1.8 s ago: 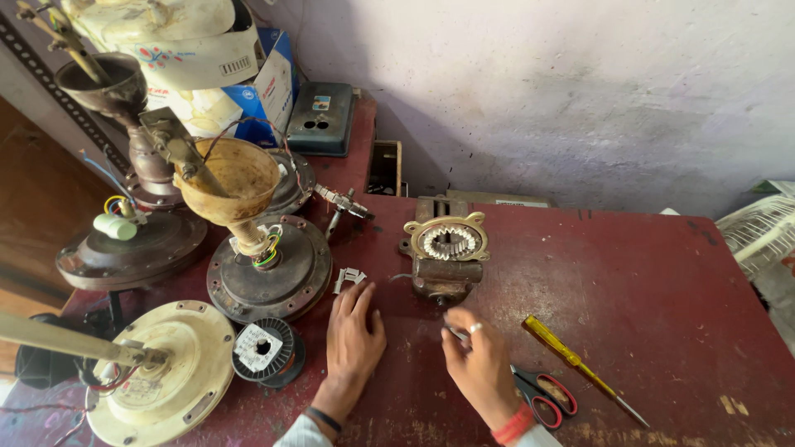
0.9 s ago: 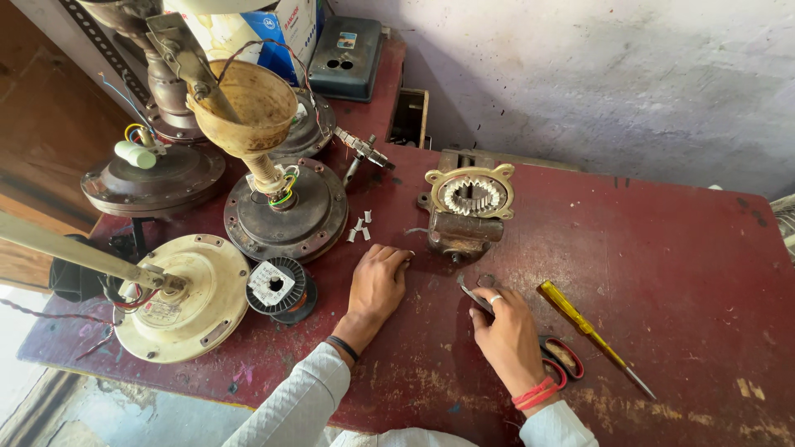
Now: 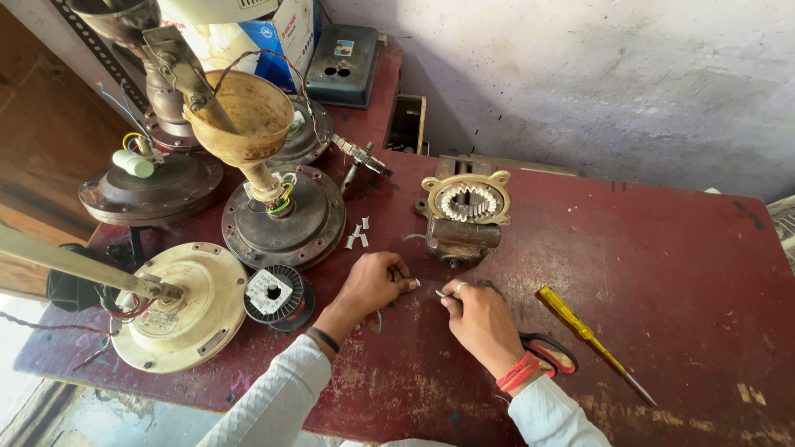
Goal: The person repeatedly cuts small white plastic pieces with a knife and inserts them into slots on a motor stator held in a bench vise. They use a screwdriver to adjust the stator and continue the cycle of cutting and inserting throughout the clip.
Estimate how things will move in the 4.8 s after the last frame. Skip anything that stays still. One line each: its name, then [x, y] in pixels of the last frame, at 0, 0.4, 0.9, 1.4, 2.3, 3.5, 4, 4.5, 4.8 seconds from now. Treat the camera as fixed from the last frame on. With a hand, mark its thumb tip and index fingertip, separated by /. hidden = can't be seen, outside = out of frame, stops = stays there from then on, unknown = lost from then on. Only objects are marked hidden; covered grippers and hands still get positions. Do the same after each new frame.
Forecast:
red and black handled scissors: [524, 341] [509, 314] [499, 292] [495, 293] [495, 291] [540, 348] [509, 307] [496, 296] [497, 298]
left hand: [413, 287]/[404, 278] [413, 278]/[399, 262] [419, 282]/[401, 260] [419, 276]/[407, 258] [422, 275]/[401, 256] [406, 291]/[424, 285] [408, 294]/[418, 286] [417, 299]/[415, 274] [420, 295]/[415, 269]
right hand: [447, 299]/[447, 295] [443, 291]/[440, 288] [448, 304]/[434, 281] [445, 307]/[430, 284] [444, 302]/[427, 280] [471, 301]/[466, 289] [444, 311]/[434, 304] [452, 310]/[426, 297] [450, 311]/[426, 298]

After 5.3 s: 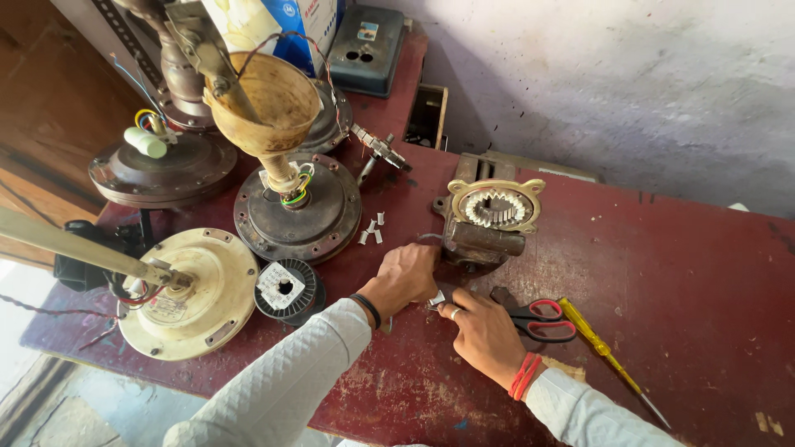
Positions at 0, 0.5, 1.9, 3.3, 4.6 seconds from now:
red and black handled scissors: [518, 318] [516, 306] [522, 329] [530, 331] [535, 339]
left hand: [428, 290]/[428, 267] [433, 298]/[420, 269] [416, 306]/[429, 294] [426, 314]/[439, 298] [436, 315]/[442, 295]
right hand: [464, 325]/[444, 310] [466, 318]/[442, 303] [468, 320]/[455, 304] [471, 324]/[457, 307] [474, 341]/[462, 320]

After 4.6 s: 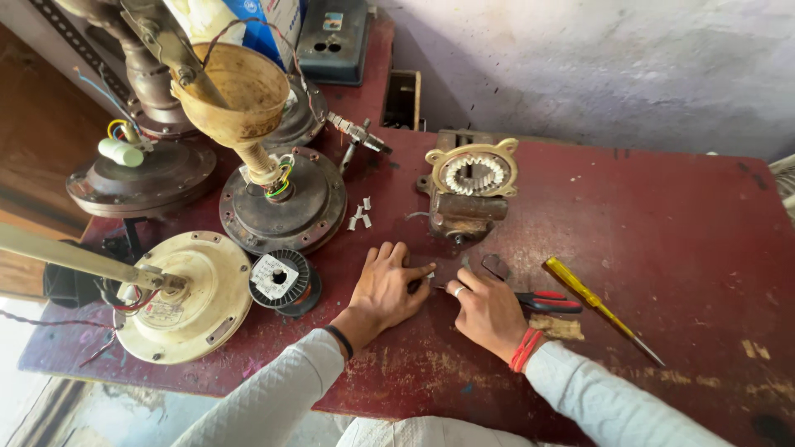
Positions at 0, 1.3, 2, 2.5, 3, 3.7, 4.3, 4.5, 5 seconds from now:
red and black handled scissors: [522, 299] [513, 305] [509, 320] [509, 320] [508, 319] [486, 261] [526, 301] [554, 339] [557, 334]
small white plastic piece: [430, 274] [422, 274] [423, 273] [422, 275] [421, 277] [414, 286] [410, 283] [411, 289] [459, 269]
left hand: [426, 285]/[431, 266] [417, 323]/[426, 292] [424, 323]/[419, 295] [424, 322]/[422, 288] [423, 318]/[421, 298] [413, 291]/[409, 277] [408, 293]/[406, 277] [405, 293]/[405, 284] [460, 275]/[461, 265]
right hand: [465, 308]/[452, 289] [446, 292]/[445, 285] [449, 295]/[447, 284] [445, 303]/[443, 283] [446, 293]/[448, 284] [441, 288]/[429, 280] [457, 301]/[450, 296] [482, 324]/[479, 318] [468, 274]/[460, 266]

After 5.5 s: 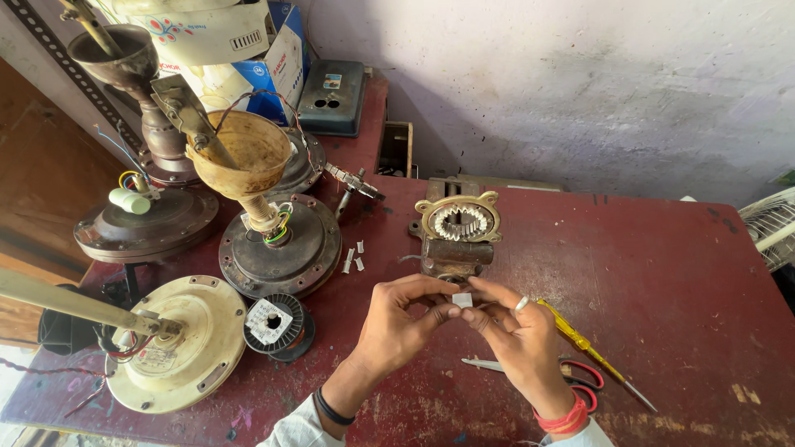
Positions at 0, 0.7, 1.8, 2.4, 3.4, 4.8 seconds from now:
small white plastic piece: [462, 300] [468, 302] [468, 309] [465, 239] [466, 245] [466, 314]
left hand: [458, 309]/[460, 287] [464, 316]/[464, 286] [469, 314]/[469, 303] [423, 312]/[420, 306] [424, 314]/[423, 305] [453, 315]/[464, 309]
right hand: [471, 315]/[470, 288] [478, 313]/[477, 296] [474, 317]/[474, 306] [466, 247]/[472, 245] [462, 254]/[471, 249] [480, 315]/[474, 314]

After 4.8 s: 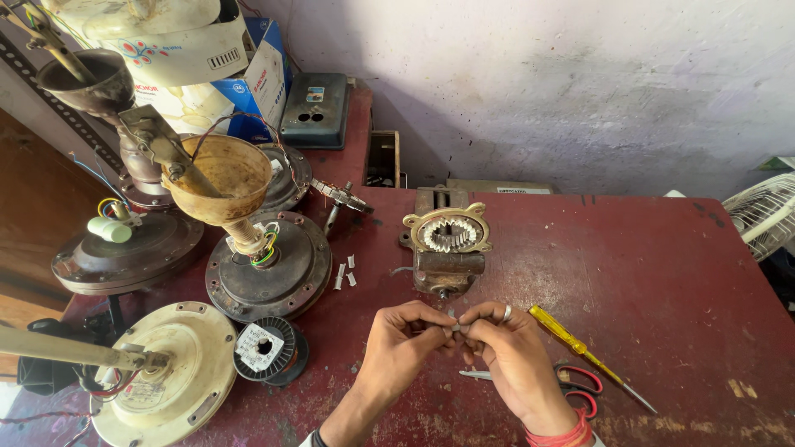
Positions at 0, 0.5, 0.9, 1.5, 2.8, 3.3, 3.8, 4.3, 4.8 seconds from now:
small white plastic piece: [457, 327] [456, 323] [454, 324] [446, 317] [448, 295] [450, 297] [459, 279] [457, 248] [455, 251]
left hand: [444, 329]/[455, 322] [451, 329]/[454, 319] [444, 329]/[450, 318] [438, 315]/[444, 311] [444, 299]/[447, 289] [446, 303]/[448, 295] [428, 293]/[434, 284] [407, 319]/[408, 310] [407, 321]/[408, 312]
right hand: [472, 327]/[466, 326] [468, 327]/[460, 319] [465, 327]/[457, 323] [455, 331]/[450, 306] [455, 307]/[455, 293] [456, 306]/[458, 302] [463, 289]/[464, 284] [456, 254]/[463, 258] [454, 255]/[462, 246]

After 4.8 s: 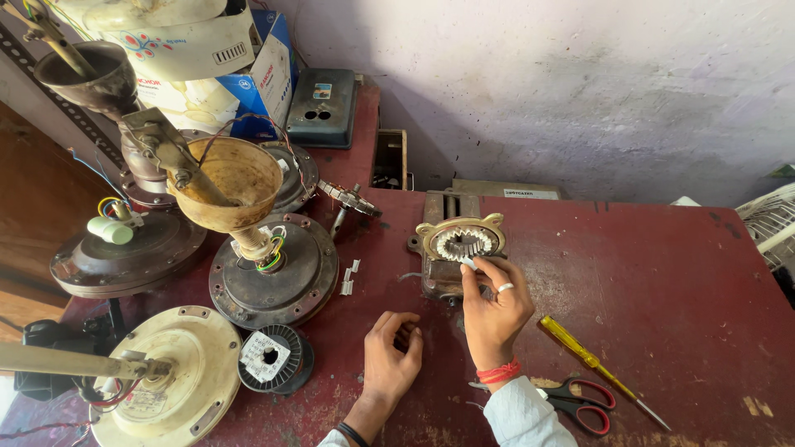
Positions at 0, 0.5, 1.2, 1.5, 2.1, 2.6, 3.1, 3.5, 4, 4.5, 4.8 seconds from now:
left hand: [415, 331]/[416, 321] [415, 333]/[417, 322] [415, 334]/[417, 322] [415, 334]/[416, 322] [415, 334]/[417, 324] [417, 335]/[419, 325] [420, 336]/[422, 324] [417, 330]/[418, 317] [425, 244]/[452, 224] [456, 271]/[456, 242] [469, 265]/[462, 248]
right hand: [468, 266]/[477, 258] [469, 264]/[474, 261] [462, 261]/[470, 271] [463, 270]/[470, 265] [467, 263]/[478, 263] [466, 262]/[481, 257] [465, 265]/[472, 263] [473, 269]/[488, 264] [467, 262]/[476, 265] [471, 270]/[477, 263] [497, 259]/[513, 241]

